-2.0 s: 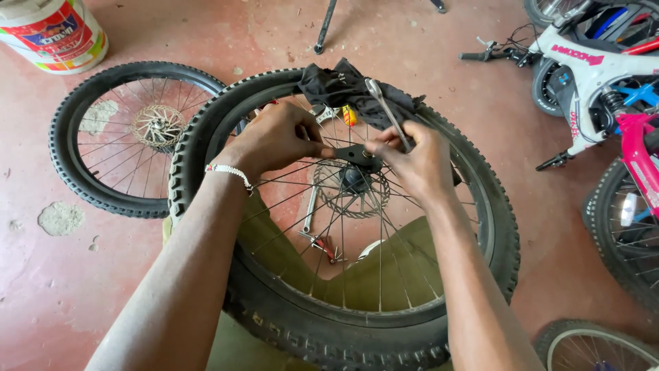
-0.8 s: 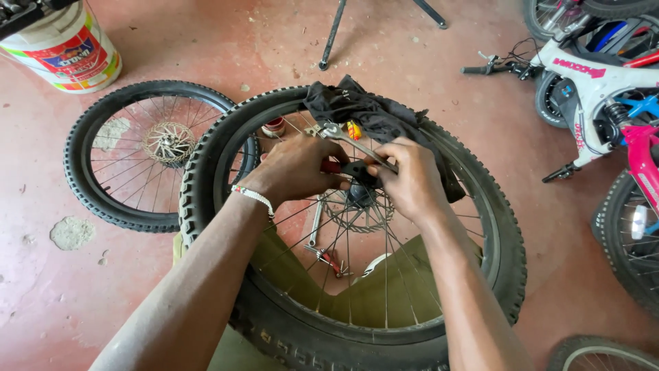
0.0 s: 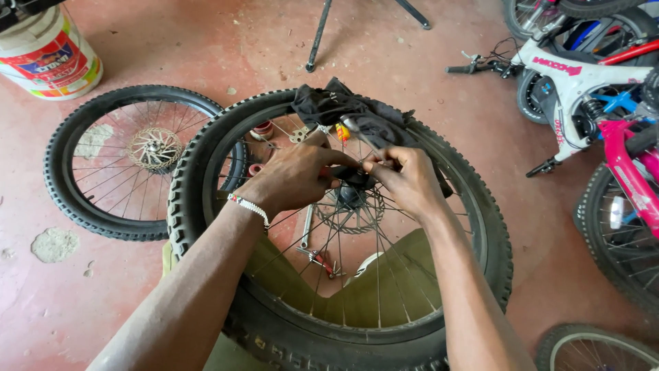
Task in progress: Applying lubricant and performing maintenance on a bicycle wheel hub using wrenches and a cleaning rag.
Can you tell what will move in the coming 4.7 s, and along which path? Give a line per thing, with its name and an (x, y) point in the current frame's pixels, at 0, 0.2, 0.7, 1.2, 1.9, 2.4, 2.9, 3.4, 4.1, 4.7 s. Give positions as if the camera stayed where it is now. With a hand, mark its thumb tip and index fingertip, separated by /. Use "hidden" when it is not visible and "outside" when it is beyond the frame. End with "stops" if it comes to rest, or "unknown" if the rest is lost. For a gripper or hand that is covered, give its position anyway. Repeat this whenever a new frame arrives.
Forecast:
bicycle wheel with knobby tire and disc rotor: (343, 222) (343, 220) (343, 222) (345, 219) (345, 209) (357, 66) (325, 103) (318, 96) (314, 107) (318, 102)
small silver combination wrench: (371, 142) (386, 136) (382, 153) (408, 140) (575, 181) (443, 110) (408, 127) (409, 109) (401, 118) (382, 143)
red-handled cone wrench: (327, 171) (295, 170) (295, 170) (299, 166) (278, 173) (312, 168) (342, 165) (332, 159) (326, 167) (348, 175)
left hand: (340, 183)/(351, 167) (345, 180)/(356, 168) (348, 180)/(352, 162) (358, 188)/(356, 173) (349, 176)/(340, 165) (359, 81)/(365, 71) (345, 118)/(349, 127) (353, 121)/(352, 124) (347, 126)/(336, 131) (351, 134)/(356, 131)
right hand: (366, 170)/(368, 166) (372, 168)/(373, 165) (360, 186)/(363, 178) (403, 154)/(401, 171) (575, 177)/(565, 171) (447, 126)/(430, 118) (416, 127)/(403, 142) (416, 97)/(412, 112) (416, 107)/(414, 119) (388, 140)/(382, 145)

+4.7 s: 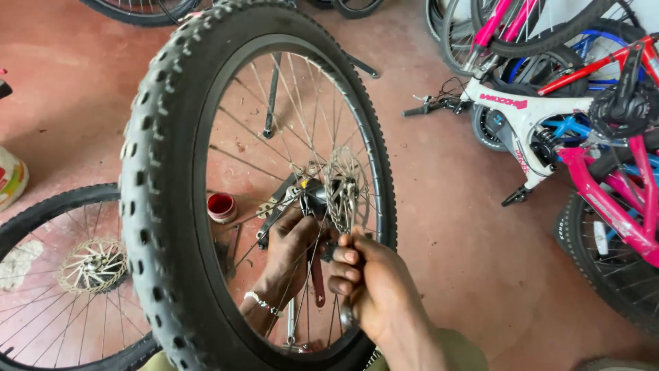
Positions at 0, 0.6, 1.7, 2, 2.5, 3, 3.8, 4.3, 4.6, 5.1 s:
bicycle wheel with knobby tire and disc rotor: (270, 196) (272, 197) (282, 207) (294, 216) (290, 212) (297, 209) (296, 209) (294, 212) (354, 245) (370, 288)
small silver combination wrench: (349, 237) (351, 238) (374, 214) (392, 220) (381, 199) (374, 191) (379, 205) (368, 206) (474, 164) (252, 163)
red-handled cone wrench: (317, 273) hidden (345, 277) (336, 291) (333, 281) (324, 278) (318, 281) (314, 286) (320, 261) (325, 241)
left hand: (313, 224)/(319, 220) (318, 229)/(322, 230) (327, 235)/(330, 225) (330, 245)/(332, 231) (330, 243)/(334, 229) (329, 242)/(336, 228) (321, 240)/(326, 226) (327, 244)/(333, 232) (321, 262)/(323, 251) (345, 267)/(341, 261)
right hand: (355, 231)/(350, 241) (357, 215)/(336, 231) (368, 217)/(381, 246) (393, 209)/(391, 226) (360, 201)/(374, 214) (362, 203)/(369, 208) (363, 204)/(360, 228) (366, 219)/(368, 212) (483, 171)/(481, 167) (299, 170)/(303, 173)

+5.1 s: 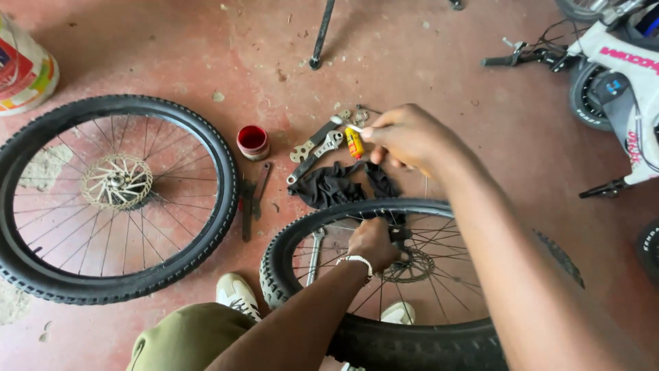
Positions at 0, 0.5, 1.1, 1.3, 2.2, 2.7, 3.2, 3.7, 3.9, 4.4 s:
bicycle wheel with knobby tire and disc rotor: (417, 283) (432, 277) (432, 277) (432, 277) (432, 277) (432, 277) (423, 247) (416, 277) (424, 311) outside
black cleaning rag: (340, 185) (358, 197) (379, 189) (375, 190) (377, 100) (365, 181) (361, 191) (352, 190) (374, 239) (379, 319)
small silver combination wrench: (355, 128) (335, 171) (301, 156) (295, 149) (295, 149) (295, 149) (295, 149) hidden hidden hidden
red-handled cone wrench: (393, 234) (321, 204) (296, 166) (299, 161) (299, 161) (299, 161) (299, 161) (299, 161) (299, 161) hidden
yellow lubricant bottle with red nozzle: (354, 143) (354, 143) (354, 143) (354, 143) (354, 143) (356, 179) (338, 210) (309, 175) (310, 172) (314, 222)
left hand: (393, 255)/(388, 246) (322, 185)/(326, 185) (306, 168)/(290, 181) (333, 149)/(335, 164) (366, 202)/(364, 204) (344, 154)/(347, 177) (365, 176)/(361, 183) (374, 153)/(346, 165) (414, 171)/(353, 171) (387, 250)/(331, 231)
right hand: (371, 135)/(372, 138) (344, 175)/(343, 178) (342, 205)/(345, 205) (343, 170)/(345, 186) (397, 95)/(392, 104) (340, 157)/(352, 159) (421, 194)/(436, 201) (466, 207)/(476, 232) (520, 242)/(535, 267) (525, 331)/(520, 357)

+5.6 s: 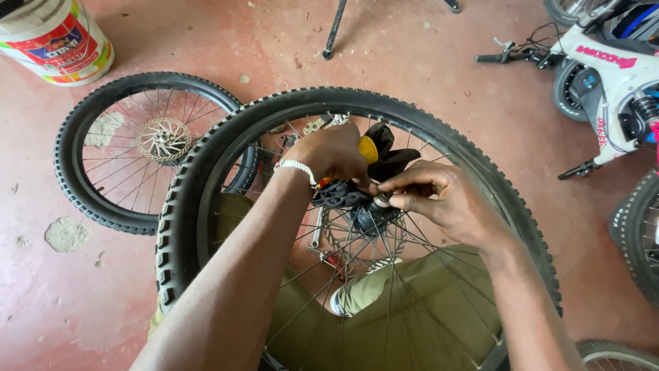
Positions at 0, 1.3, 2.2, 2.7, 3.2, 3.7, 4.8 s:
bicycle wheel with knobby tire and disc rotor: (360, 237) (364, 237) (365, 236) (362, 237) (366, 237) (368, 214) (364, 201)
black cleaning rag: (366, 173) (361, 178) (357, 181) (356, 183) (352, 183) (353, 158) (346, 159)
yellow lubricant bottle with red nozzle: (352, 161) (354, 157) (356, 157) (352, 156) (351, 154) (349, 123) (351, 130)
left hand: (364, 194)/(351, 160) (365, 191)/(353, 160) (366, 190)/(354, 160) (366, 185)/(353, 151) (366, 192)/(351, 157) (369, 146)/(350, 131) (366, 172)/(351, 138)
right hand: (384, 205)/(384, 189) (381, 206)/(392, 193) (382, 206)/(392, 193) (375, 201)/(385, 193) (380, 207)/(386, 193) (383, 190)/(386, 173) (379, 178)/(386, 161)

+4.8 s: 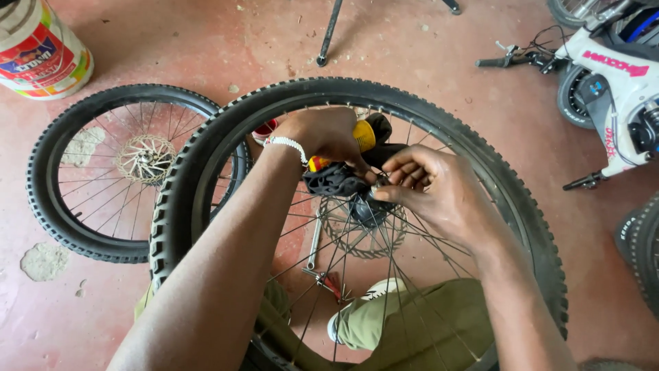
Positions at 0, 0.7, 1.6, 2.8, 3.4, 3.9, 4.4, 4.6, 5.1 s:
bicycle wheel with knobby tire and disc rotor: (360, 227) (364, 253) (361, 241) stops
black cleaning rag: (342, 175) (346, 185) (371, 153) stops
left hand: (363, 191)/(347, 152) (358, 185)/(349, 158) (367, 178)/(348, 129) stops
right hand: (377, 199)/(385, 179) (376, 201)/(395, 194) (374, 197)/(388, 178) (416, 182)/(396, 178) (407, 194)/(380, 190) (415, 186)/(385, 185) (407, 193)/(378, 198) stops

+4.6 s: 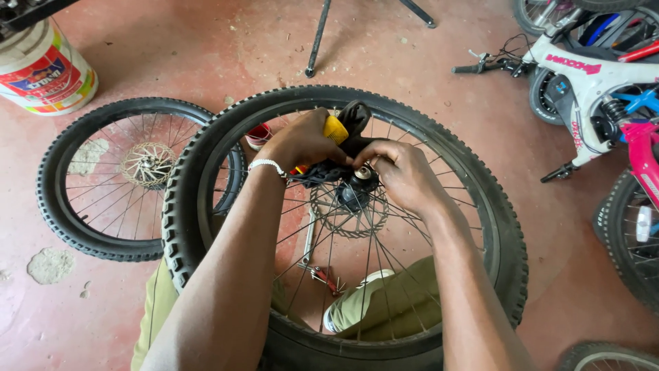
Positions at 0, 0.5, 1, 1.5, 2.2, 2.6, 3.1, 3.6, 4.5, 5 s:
right hand: (379, 165)/(356, 170) (380, 167)/(357, 172) (376, 170)/(357, 166) (357, 139)/(356, 166) (364, 151)/(367, 162) (367, 155)/(371, 163) (369, 156)/(372, 168) (363, 160)/(367, 164) (358, 194)/(362, 169) (356, 195)/(360, 169)

